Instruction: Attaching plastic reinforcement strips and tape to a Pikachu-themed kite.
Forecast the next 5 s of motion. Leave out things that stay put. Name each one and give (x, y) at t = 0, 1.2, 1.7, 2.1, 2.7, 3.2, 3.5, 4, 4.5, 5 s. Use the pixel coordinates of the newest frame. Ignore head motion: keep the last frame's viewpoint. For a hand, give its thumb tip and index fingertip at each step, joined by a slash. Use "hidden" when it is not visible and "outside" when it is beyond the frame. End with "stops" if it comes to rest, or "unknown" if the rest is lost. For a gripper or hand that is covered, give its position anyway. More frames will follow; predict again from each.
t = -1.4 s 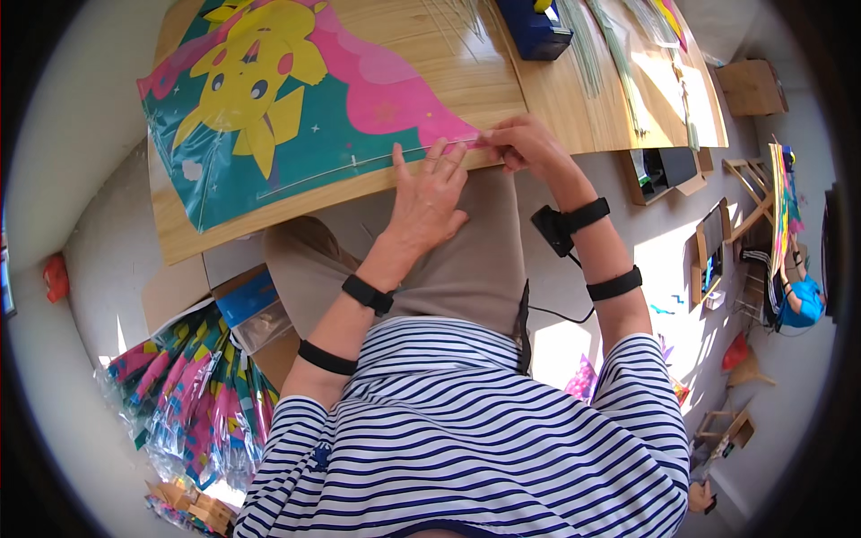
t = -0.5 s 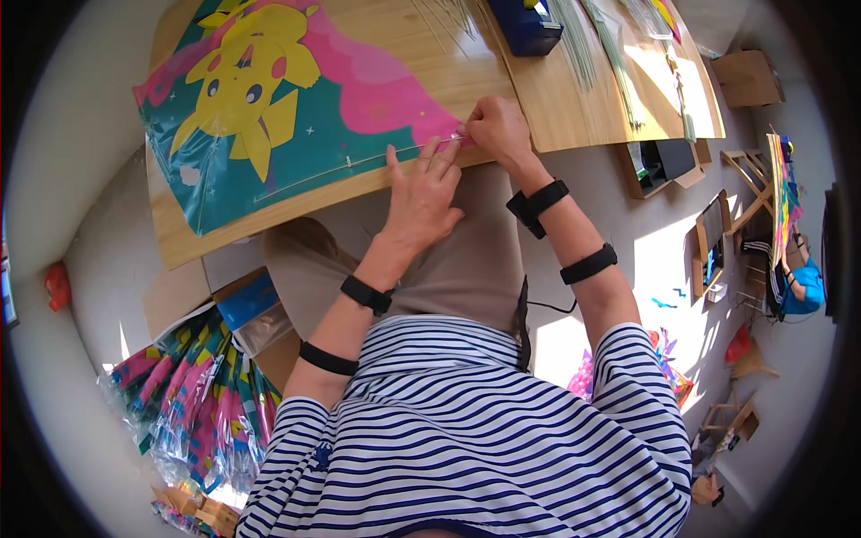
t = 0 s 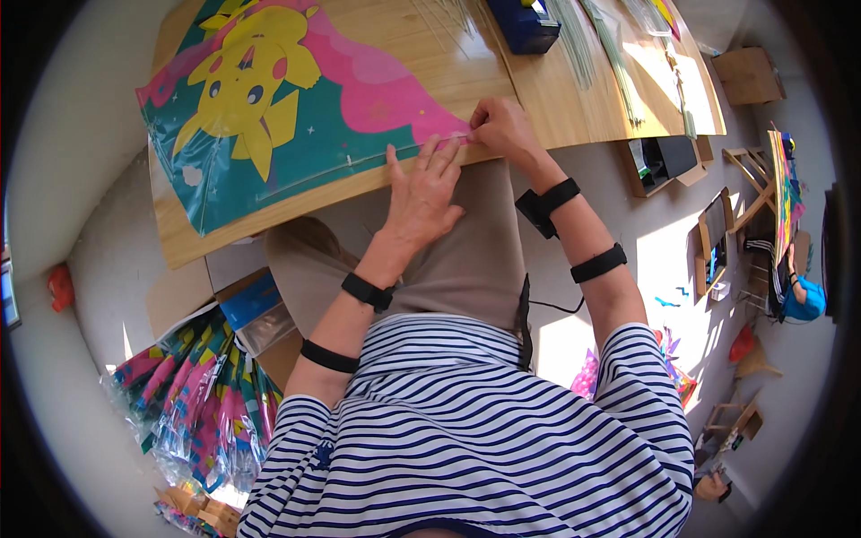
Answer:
Pikachu kite, teal and pink: (273, 110) (273, 110) (271, 109) (262, 108) (257, 107) (244, 120) (241, 128) (201, 249) (203, 152) (252, 118)
left hand: (457, 208)/(454, 168) (454, 208)/(451, 174) (438, 210)/(432, 177) (332, 204)/(303, 172) (295, 226)/(254, 199) (259, 239)/(231, 207) (252, 240)/(233, 209) (120, 330)/(112, 330) unknown
right hand: (476, 130)/(476, 127) (472, 118)/(476, 114) (463, 134)/(474, 127) (493, 136)/(505, 122) (499, 109)/(507, 109) (540, 70)/(537, 78) (603, 54)/(584, 56) (776, 197)/(758, 199) (610, 27)/(600, 37) (503, 49)/(505, 62)

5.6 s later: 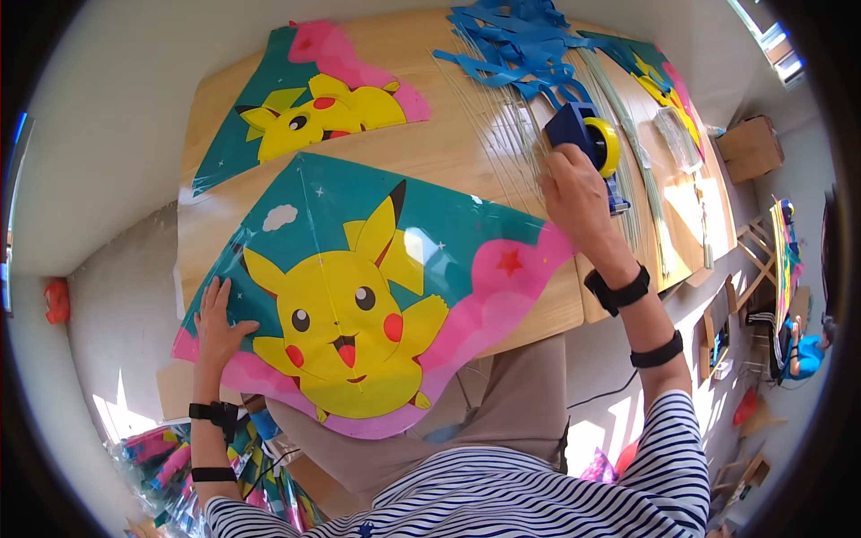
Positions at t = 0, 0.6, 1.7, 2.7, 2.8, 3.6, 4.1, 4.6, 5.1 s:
Pikachu kite, teal and pink: (361, 282) (347, 276) (340, 270) (322, 263) stops
blue plastic strip: hidden (508, 107) (519, 411) (502, 428) (505, 430) (520, 380) (527, 368) stops
left hand: (252, 329)/(226, 281) (253, 320)/(235, 282) (329, 329)/(287, 300) (492, 385)/(486, 370) (491, 389)/(484, 374) (495, 357)/(488, 342) (506, 370)/(519, 342) stops
right hand: (542, 178)/(552, 169) (481, 160)/(477, 157) (562, 382)/(555, 382) (499, 418)/(492, 430) (497, 427)/(491, 435) (512, 387)/(510, 391) (516, 373)/(516, 377) (517, 373)/(516, 377) (526, 369)/(526, 366)

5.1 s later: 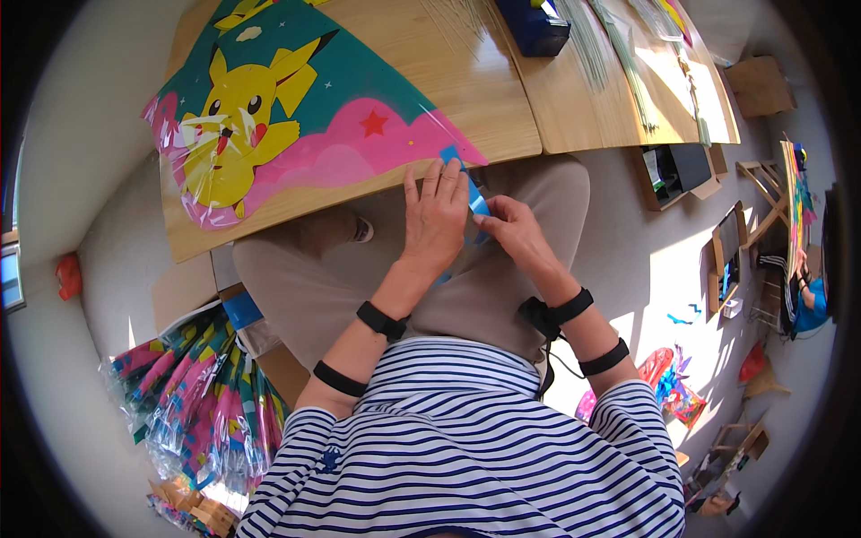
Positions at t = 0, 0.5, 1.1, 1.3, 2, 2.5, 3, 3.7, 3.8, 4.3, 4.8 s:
blue plastic strip: (478, 204) (449, 158) stops
left hand: (456, 209)/(461, 175) (448, 207)/(459, 185) (445, 210)/(454, 188) (445, 210)/(453, 188) (446, 211)/(453, 192) (448, 211)/(453, 193) (458, 210)/(461, 196) stops
right hand: (478, 214)/(481, 214) (557, 20)/(566, 22) (556, 23)/(559, 32) (556, 32)/(556, 39) (559, 37)/(555, 42) (552, 41)/(550, 41) (560, 51)/(566, 57) (441, 129)/(440, 132) (441, 131)/(439, 134) (431, 138)/(434, 140) (427, 137)/(430, 135)

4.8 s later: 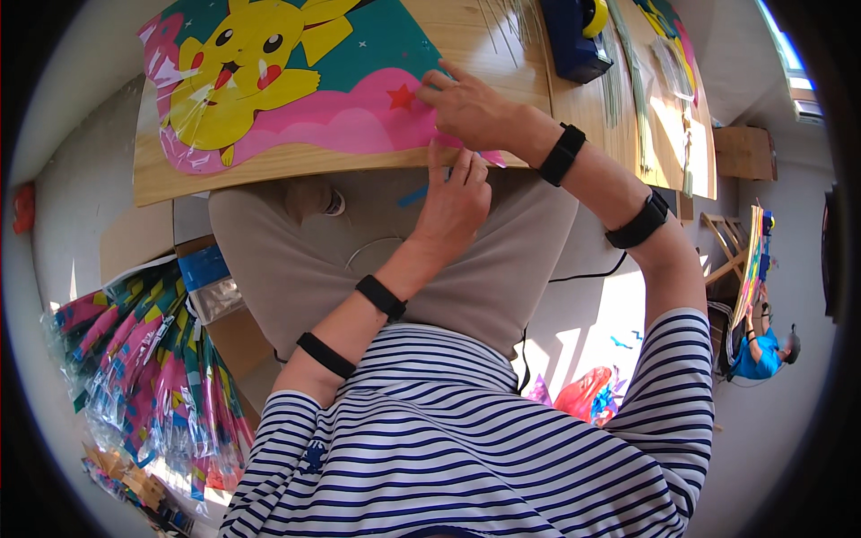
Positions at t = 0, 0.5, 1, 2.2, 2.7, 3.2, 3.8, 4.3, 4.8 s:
Pikachu kite, teal and pink: (282, 63) (282, 63) (282, 63) (282, 63) (285, 63) (367, 19) (356, 52) (381, 47) (380, 44)
blue plastic strip: (414, 196) (414, 196) (414, 196) (414, 196) (473, 164) (563, 112) (442, 174) (381, 175) (364, 157)
left hand: (468, 203)/(474, 191) (471, 203)/(474, 192) (472, 201)/(474, 192) (469, 204)/(469, 195) (392, 169)/(388, 140) (330, 141)/(310, 112) (354, 206)/(354, 183) (318, 203)/(291, 158) (305, 206)/(288, 156)
right hand: (449, 126)/(452, 125) (472, 105)/(473, 98) (470, 133)/(480, 126) (473, 139)/(482, 136) (477, 136)/(490, 131) (614, 7)/(618, 7) (369, 119)/(362, 75) (404, 118)/(426, 77) (394, 118)/(406, 79)

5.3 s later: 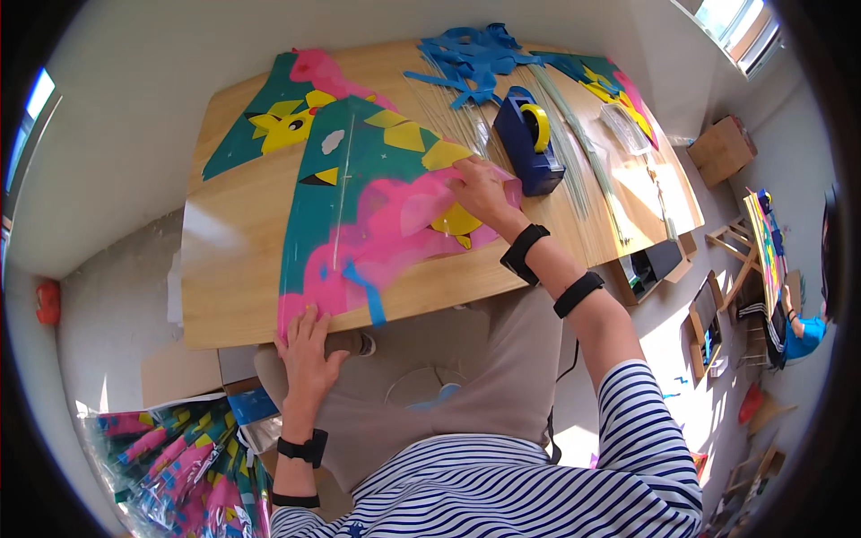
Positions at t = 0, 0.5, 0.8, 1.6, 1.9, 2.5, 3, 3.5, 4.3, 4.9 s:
blue plastic strip: hidden (437, 82) (438, 81) (451, 85) (449, 61) (366, 158) (327, 412) (308, 412) (329, 458) (305, 420)
left hand: (342, 357)/(326, 318) (340, 374)/(326, 333) (337, 375)/(326, 338) (336, 370)/(324, 331) (335, 368)/(325, 326) (341, 349)/(320, 314) (302, 414)/(308, 353) (304, 439)/(312, 434) (279, 476)/(314, 420) (303, 428)/(304, 429)
right hand: (445, 185)/(452, 172) (461, 104)/(465, 97) (467, 93)/(467, 90) (456, 76)/(467, 76) (456, 44)/(461, 50) (387, 203)/(374, 206) (326, 413)/(314, 410) (319, 387)/(303, 396) (323, 475)/(305, 477) (320, 377)/(300, 345)

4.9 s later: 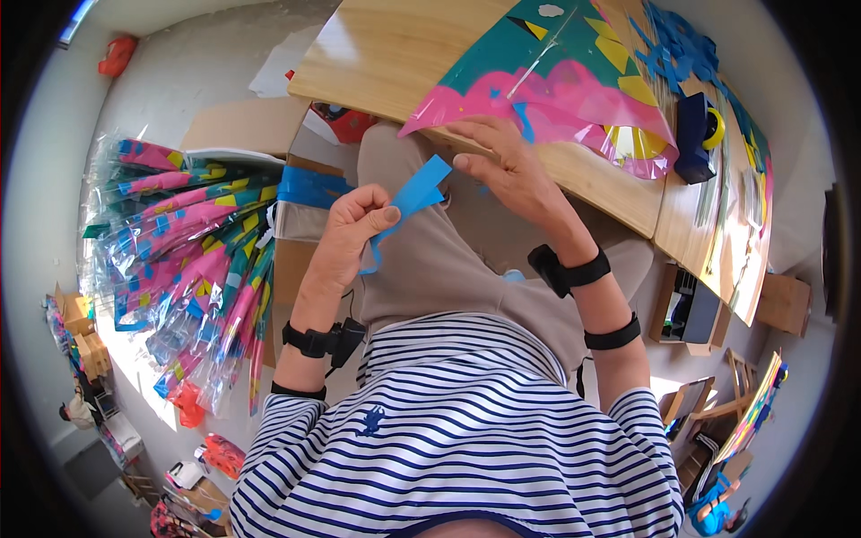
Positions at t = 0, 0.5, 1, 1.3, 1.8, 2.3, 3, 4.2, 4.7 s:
blue plastic strip: (525, 124) (518, 165) (523, 177) (542, 157) stops
blue plastic strip: (404, 204) (381, 178) (408, 159) (419, 160) (418, 162) (417, 165) (415, 169) (417, 170) (423, 162)
left hand: (398, 211)/(391, 216) (391, 155)/(391, 157) (420, 138)/(418, 141) (427, 141)/(425, 143) (429, 138)/(426, 142) (429, 143)/(423, 147) (430, 147)/(423, 148) (428, 152)/(422, 151) (420, 139)/(419, 126)
right hand: (459, 168)/(456, 128) (510, 121)/(530, 87) (523, 117)/(538, 100) (469, 147)/(472, 142) (438, 135)/(433, 148) (437, 135)/(432, 147) (424, 164)/(426, 169) (436, 141)/(435, 149) (436, 142)/(439, 151)

